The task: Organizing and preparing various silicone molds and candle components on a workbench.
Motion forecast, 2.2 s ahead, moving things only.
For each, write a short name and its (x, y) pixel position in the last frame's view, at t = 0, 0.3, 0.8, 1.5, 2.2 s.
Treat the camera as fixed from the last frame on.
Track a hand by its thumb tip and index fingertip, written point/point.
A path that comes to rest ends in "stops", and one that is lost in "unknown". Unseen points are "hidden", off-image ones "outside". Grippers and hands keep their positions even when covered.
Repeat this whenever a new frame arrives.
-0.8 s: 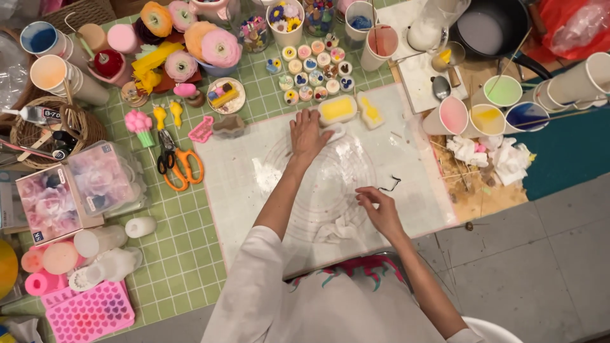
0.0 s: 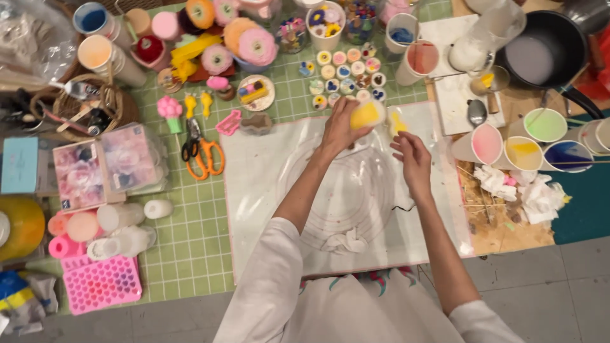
white silicone mold filled with yellow wax: (367, 115) (347, 121) (289, 208) (183, 227) (236, 185)
left hand: (368, 129)/(359, 103) (348, 139)/(342, 105) (285, 227)/(277, 199) (195, 235)/(171, 223) (241, 201)/(227, 179)
right hand: (404, 141)/(400, 133) (365, 126)/(378, 105) (293, 194)/(291, 190) (282, 197)/(281, 190) (253, 153)/(247, 128)

